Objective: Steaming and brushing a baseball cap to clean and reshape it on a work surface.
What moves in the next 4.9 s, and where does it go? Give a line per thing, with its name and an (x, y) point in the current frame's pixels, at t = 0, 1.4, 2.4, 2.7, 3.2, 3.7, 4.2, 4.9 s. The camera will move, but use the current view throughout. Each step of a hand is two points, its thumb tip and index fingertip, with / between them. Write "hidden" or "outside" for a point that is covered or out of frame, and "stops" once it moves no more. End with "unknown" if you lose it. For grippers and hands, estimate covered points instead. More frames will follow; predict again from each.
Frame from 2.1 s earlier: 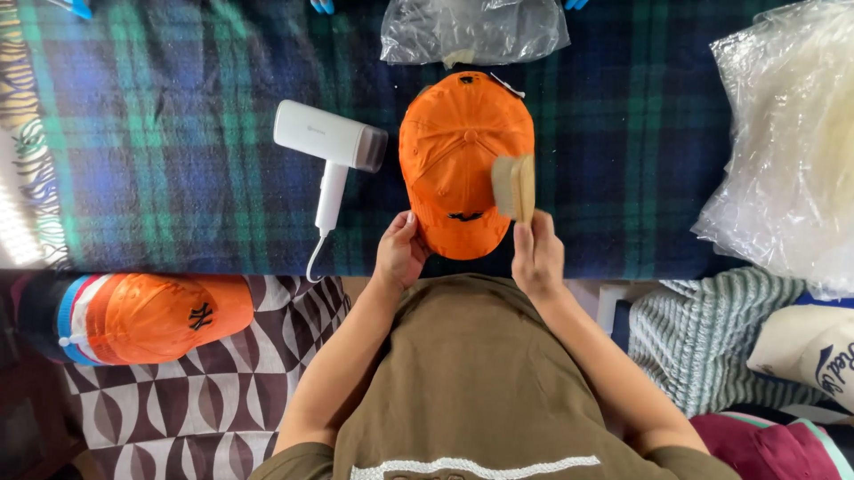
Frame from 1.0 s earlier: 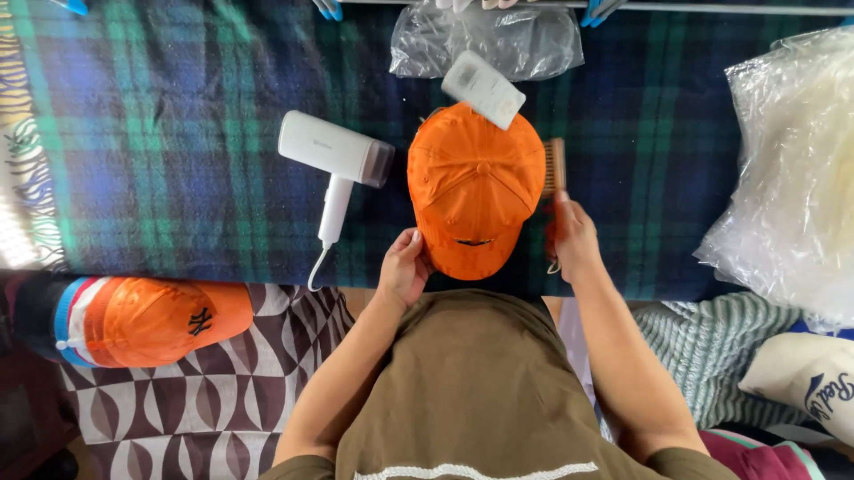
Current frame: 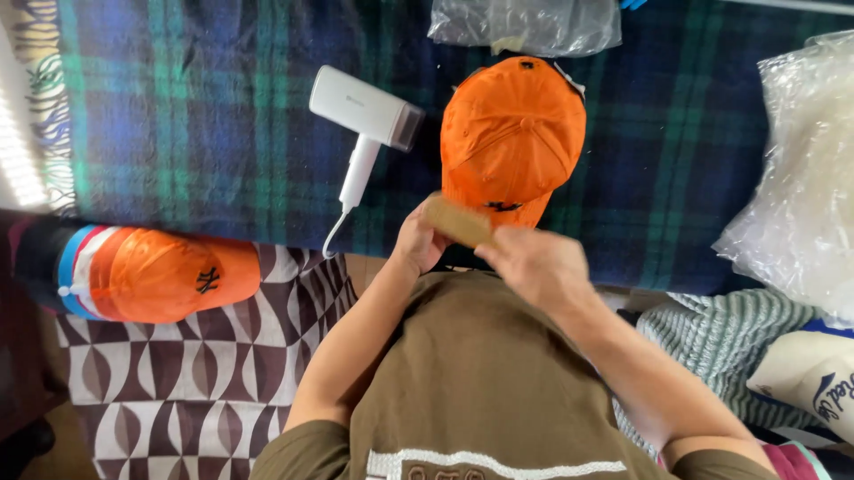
wooden bristle brush: (463, 224) (469, 193) (467, 58) outside (709, 75) (543, 49) (531, 58) (580, 78)
black and white hang tag: (571, 83) (571, 83) (571, 83) (571, 83) (578, 88) (586, 95) (567, 96) (541, 97)
left hand: (439, 200)/(448, 197) (459, 216)/(445, 183) (457, 78)/(449, 58) (545, 51)/(514, 9) (593, 95)/(568, 77) (569, 112)/(575, 104) (547, 127)/(553, 128) (500, 118)/(514, 112)
right hand: (485, 248)/(510, 248) (551, 194)/(564, 183) (580, 163)/(575, 157) (527, 184)/(567, 126) (683, 144)/(689, 123) (598, 75)/(591, 38) (579, 64)/(567, 52) (602, 103)/(590, 105)

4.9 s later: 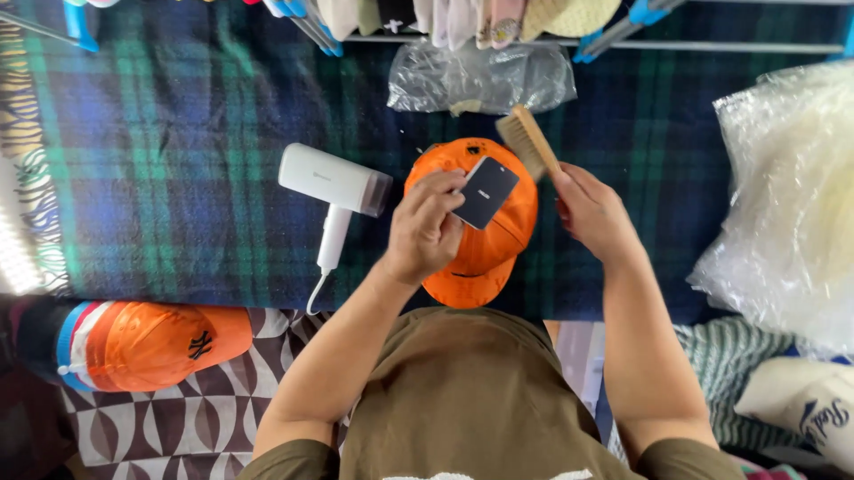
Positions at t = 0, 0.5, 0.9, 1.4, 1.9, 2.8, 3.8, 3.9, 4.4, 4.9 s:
wooden bristle brush: (532, 147) (544, 202) (544, 177) (543, 232) (528, 231) (543, 170) (589, 216) (613, 207) (440, 168) (453, 123)
black and white hang tag: (484, 193) (468, 137) (477, 143) (467, 138) (473, 140) (471, 167) (507, 131) stops
left hand: (452, 206)/(463, 202) (448, 136)/(446, 143) (446, 145)/(444, 154) (447, 139)/(442, 153) (445, 146)/(440, 158) (434, 169)/(447, 155) (507, 104)/(484, 47) (501, 157)/(504, 148) (421, 207)/(408, 162) (426, 144)/(439, 122)
right hand: (554, 172)/(546, 169) (561, 246)/(569, 223) (557, 205)/(545, 200) (549, 260)/(538, 255) (548, 277)/(555, 243) (570, 208)/(569, 191) (589, 258)/(585, 257) (588, 258)/(603, 250) (509, 187)/(513, 153) (528, 160)/(520, 152)

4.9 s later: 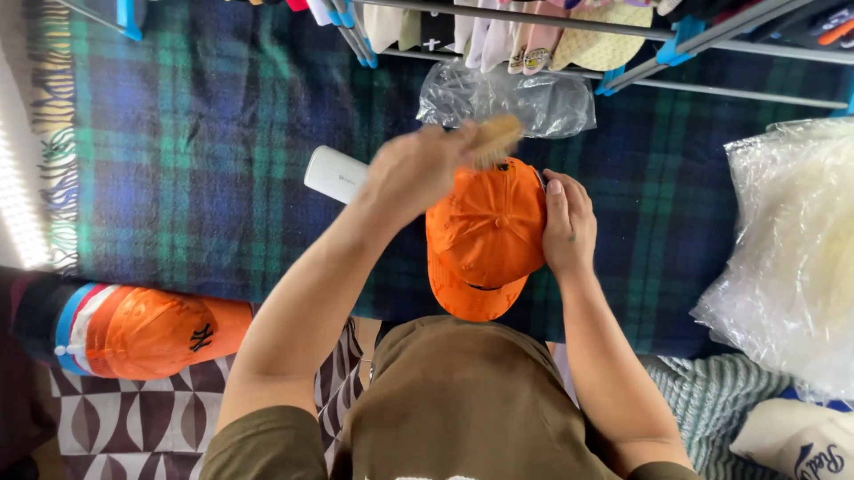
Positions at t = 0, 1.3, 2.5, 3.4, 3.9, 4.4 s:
wooden bristle brush: (488, 140) (393, 172) (437, 154) (435, 199) (407, 245) (484, 203)
left hand: (461, 157)/(474, 138) (408, 196)/(391, 180) (446, 173)/(434, 175) (416, 228)/(412, 193) (400, 267)/(391, 240) (466, 228)/(467, 191)
right hand: (554, 183)/(544, 174) (548, 204)/(553, 185) (540, 177)/(551, 139) (546, 190)/(555, 163) stops

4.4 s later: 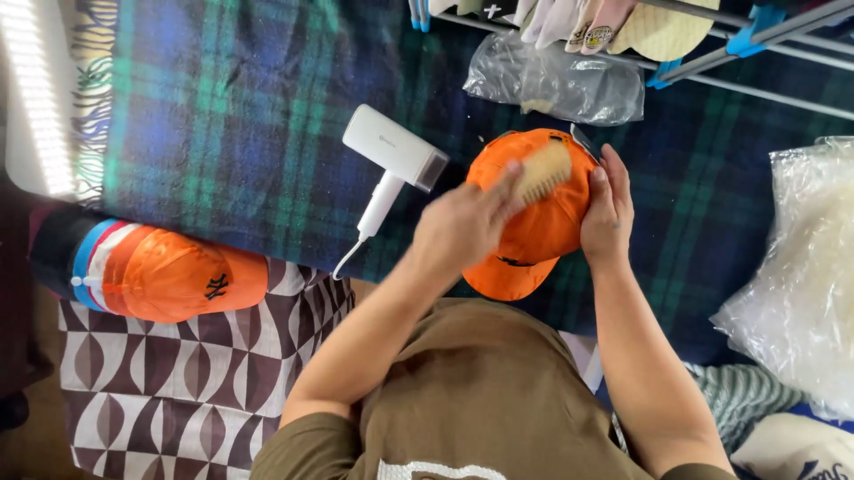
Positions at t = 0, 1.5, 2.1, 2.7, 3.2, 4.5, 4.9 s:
wooden bristle brush: (536, 175) (443, 211) (552, 230) (460, 279) (488, 307) (570, 250) (571, 277)
left hand: (515, 199)/(521, 161) (447, 249)/(417, 212) (442, 248)/(449, 230) (422, 229)/(459, 241) (460, 243)/(467, 241) stops
right hand: (601, 168)/(607, 146) (570, 243)/(561, 250) (553, 270)/(576, 254) (476, 303)/(488, 286) (498, 327)/(518, 316) (577, 281)/(564, 296) (569, 308)/(568, 311)

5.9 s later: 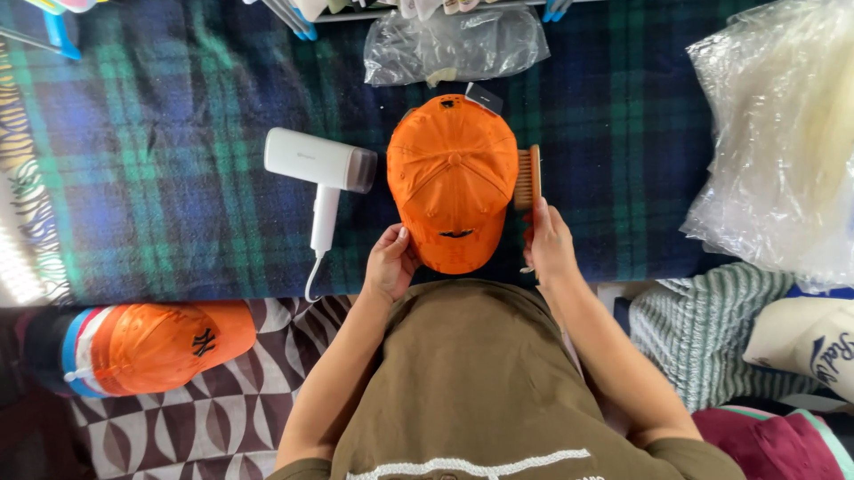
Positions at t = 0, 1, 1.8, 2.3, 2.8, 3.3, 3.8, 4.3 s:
wooden bristle brush: (530, 184) (553, 133) (504, 124) (488, 84) (519, 137) (524, 169) (523, 189) (513, 101)
black and white hang tag: (484, 99) (484, 99) (448, 143) (458, 148) (458, 139) (451, 101) (452, 105) (452, 121)
left hand: (404, 230)/(410, 229) (483, 79)/(442, 64) (431, 140)/(456, 124) (428, 147)/(459, 128) (440, 142)/(457, 125) (438, 102)/(448, 90) (433, 111)/(443, 93) (428, 125)/(438, 106)
right hand: (541, 199)/(526, 223) (565, 147)/(561, 184) (530, 145)/(521, 150) (517, 93)/(523, 114) (536, 144)/(542, 166) (539, 183)/(530, 211) (536, 219)/(530, 226) (533, 117)/(533, 148)

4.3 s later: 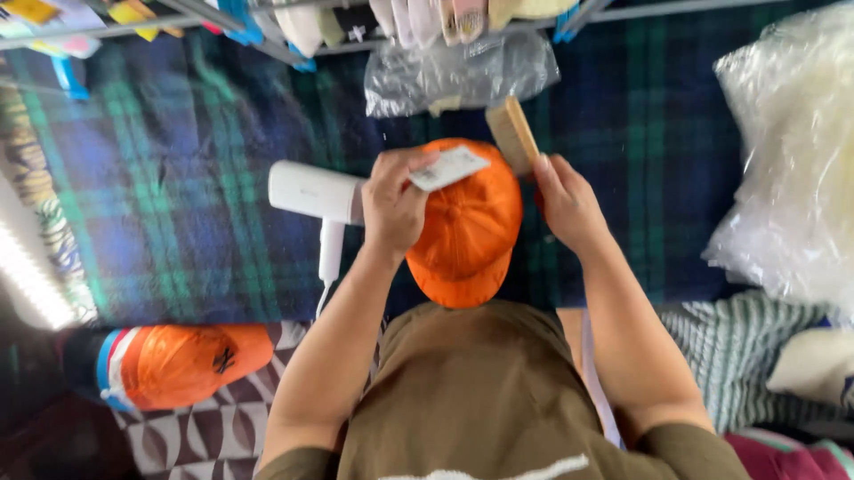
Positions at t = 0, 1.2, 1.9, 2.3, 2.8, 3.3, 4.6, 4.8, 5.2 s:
wooden bristle brush: (515, 137) (434, 114) (383, 162) (447, 204) (411, 137) (427, 137) (416, 195) (353, 211) (374, 201)
black and white hang tag: (448, 168) (462, 148) stops
left hand: (423, 174)/(433, 156) (390, 222)/(374, 184) (423, 230)/(378, 177) (427, 237)/(422, 187) (388, 171)/(385, 140) (402, 153)/(404, 127) (403, 235)/(383, 194) (359, 236)/(342, 212) (371, 234)/(355, 204)
right hand: (536, 157)/(538, 184) (451, 119)/(494, 117) (435, 223)/(425, 194) (507, 185)/(504, 179) (493, 187)/(497, 174) (498, 188)/(501, 171) (506, 183)/(508, 165) (505, 185)/(508, 168) (513, 183)/(514, 166)

